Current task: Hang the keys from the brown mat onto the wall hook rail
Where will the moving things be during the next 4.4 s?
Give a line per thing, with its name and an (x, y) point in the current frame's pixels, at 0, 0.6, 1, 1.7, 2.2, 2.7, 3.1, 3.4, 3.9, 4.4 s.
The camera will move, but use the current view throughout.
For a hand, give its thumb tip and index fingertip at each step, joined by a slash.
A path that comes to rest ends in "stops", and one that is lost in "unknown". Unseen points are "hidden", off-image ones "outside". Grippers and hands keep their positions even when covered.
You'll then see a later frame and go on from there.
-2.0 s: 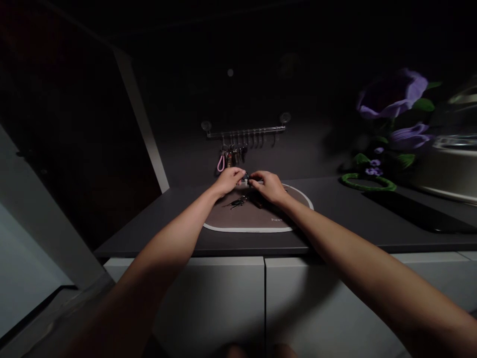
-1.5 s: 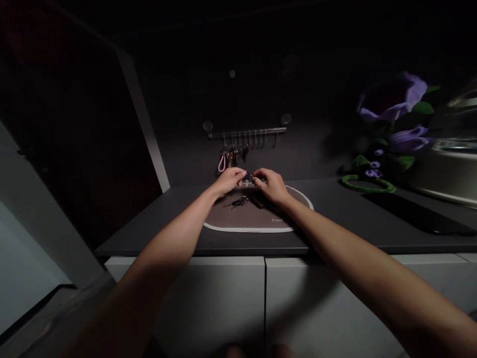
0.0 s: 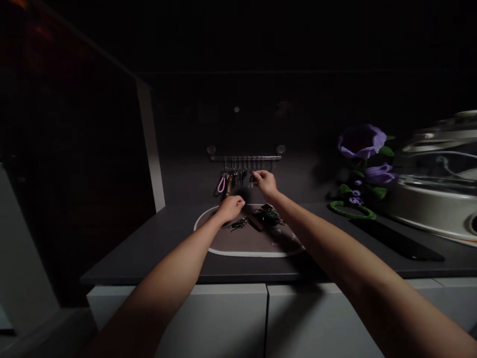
bunch of long metal keys: (238, 225) (238, 225) (238, 225) (238, 225) (238, 225) (238, 225) (237, 225) (239, 224) (240, 218) (242, 209)
left hand: (244, 203)/(245, 206) (241, 203)/(242, 208) (241, 203)/(242, 207) (241, 204)/(242, 208) (244, 208)/(244, 209) (244, 214)/(241, 213) (244, 221)/(239, 221) (243, 220)/(240, 220) (243, 210)/(240, 210) (242, 201)/(239, 200)
right hand: (254, 172)/(252, 175) (252, 164)/(250, 168) (251, 166)/(251, 169) (251, 170)/(250, 172) (253, 175)/(252, 172) (255, 202)/(252, 197) (259, 208)/(254, 205) (258, 207)/(253, 205) (257, 206)/(251, 204) (254, 206)/(248, 203)

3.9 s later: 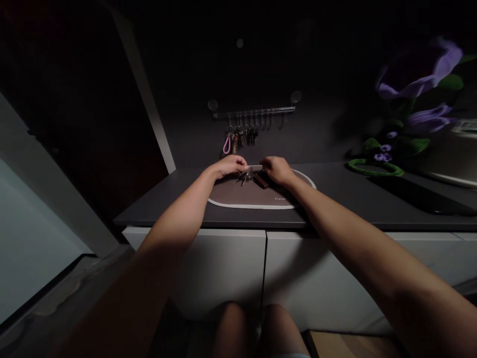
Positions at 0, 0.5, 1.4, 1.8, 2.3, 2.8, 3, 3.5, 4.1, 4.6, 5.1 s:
bunch of long metal keys: (245, 176) (247, 167) (249, 161) (251, 163) (256, 167) (263, 161) (267, 151) (266, 133) (264, 136) (264, 136) (262, 141)
left hand: (249, 169)/(246, 168) (248, 159)/(245, 158) (248, 148)/(245, 150) (252, 150)/(246, 151) (255, 159)/(252, 158) (256, 157)/(254, 159) (253, 158)/(251, 161) (253, 160)/(251, 162) (252, 161)/(251, 164) (252, 165)/(251, 165) (254, 170)/(254, 168)
right hand: (264, 165)/(259, 164) (261, 165)/(256, 162) (252, 160)/(253, 163) (258, 159)/(258, 160) (262, 153)/(263, 154) (264, 146)/(267, 148) (265, 135)/(269, 139) (266, 116)/(268, 119) (267, 122)/(268, 123) (267, 128)/(267, 127) (266, 133)/(267, 130)

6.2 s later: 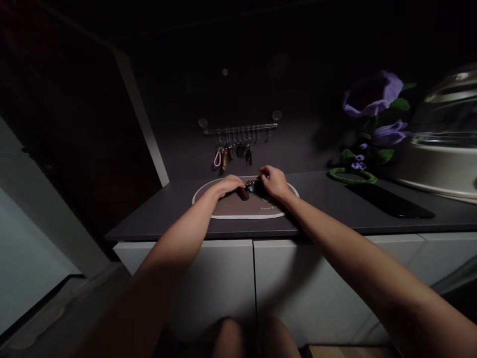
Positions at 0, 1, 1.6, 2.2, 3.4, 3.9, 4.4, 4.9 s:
keys with brown rectangular fob: (244, 192) (242, 176) (244, 177) (249, 176) hidden (254, 151) stops
left hand: (245, 187)/(244, 188) (237, 163)/(238, 163) (238, 162)/(240, 163) (246, 168)/(245, 168) (242, 172)/(243, 172) (242, 172)/(243, 173) (242, 172)/(244, 174) (245, 174)/(246, 176)
right hand: (263, 175)/(258, 171) (252, 173)/(251, 174) (250, 173)/(249, 174) (260, 161)/(261, 165) unknown

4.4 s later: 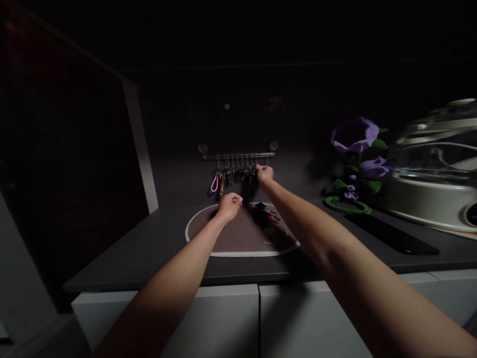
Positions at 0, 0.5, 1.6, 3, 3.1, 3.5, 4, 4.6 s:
large key bunch with green and red charms: (265, 214) (265, 214) (267, 214) (256, 206) (256, 205) (257, 202) (260, 203) (269, 205)
left hand: (241, 199)/(243, 201) (244, 202)/(245, 204) (266, 214)/(255, 218) (251, 200)/(252, 193) (251, 198)/(252, 191) (251, 193)/(252, 186) (251, 192)/(253, 185) (263, 204)/(262, 196)

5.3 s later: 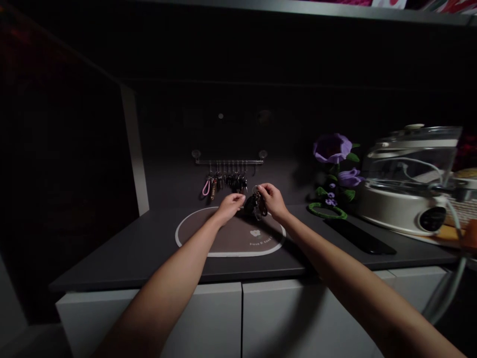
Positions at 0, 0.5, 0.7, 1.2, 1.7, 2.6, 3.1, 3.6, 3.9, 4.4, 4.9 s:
large key bunch with green and red charms: (256, 204) (254, 185) (252, 184) (251, 183) (250, 184) stops
left hand: (247, 196)/(246, 198) (233, 196)/(236, 199) (234, 198)/(237, 200) (233, 199)/(235, 202) (232, 200)/(235, 202) (240, 210)/(243, 207) (240, 215)/(245, 212) (239, 213)/(242, 213) (243, 211)/(244, 210) (245, 210)/(244, 209) (240, 201)/(239, 200)
right hand: (258, 186)/(258, 189) (254, 169)/(253, 171) (252, 168)/(251, 170) (251, 167)/(250, 169) (251, 171)/(250, 172) (255, 206)/(253, 205) (257, 214)/(254, 213) (256, 212)/(252, 212) (253, 213)/(247, 205) (251, 210)/(250, 209) (246, 211)/(242, 207)

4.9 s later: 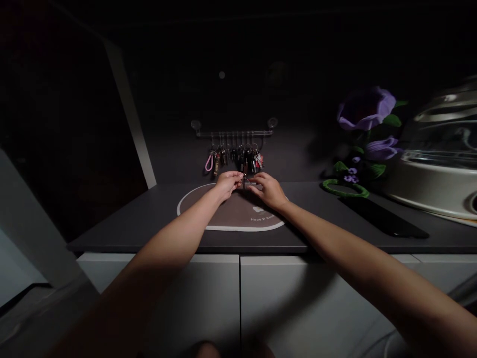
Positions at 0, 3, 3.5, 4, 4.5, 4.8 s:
slim key with reddish tag: (247, 182) (264, 151) (264, 151) (264, 151) hidden hidden
left hand: (244, 176)/(243, 175) (248, 180)/(240, 164) (230, 201)/(216, 165) (226, 191)/(209, 166) (224, 149)/(216, 148) (230, 144)/(227, 149)
right hand: (250, 186)/(247, 182) (267, 154)/(271, 148) (246, 197)/(261, 165) (248, 190)/(263, 163) (255, 149)/(266, 145) (252, 145)/(256, 146)

